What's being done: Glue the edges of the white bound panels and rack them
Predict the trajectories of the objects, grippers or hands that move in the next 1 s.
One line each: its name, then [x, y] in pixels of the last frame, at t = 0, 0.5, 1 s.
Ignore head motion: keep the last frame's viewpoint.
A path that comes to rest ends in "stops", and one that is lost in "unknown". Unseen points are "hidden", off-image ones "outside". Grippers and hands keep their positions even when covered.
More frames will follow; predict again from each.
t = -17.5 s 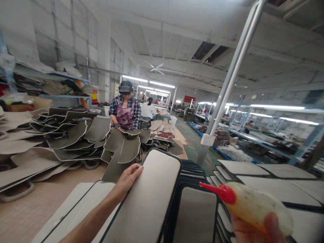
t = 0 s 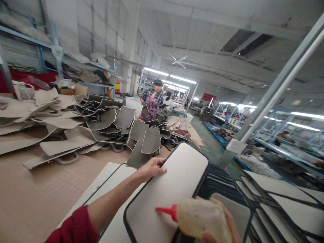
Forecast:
glue squeeze bottle with red nozzle: [200, 219] [212, 207] [224, 196]

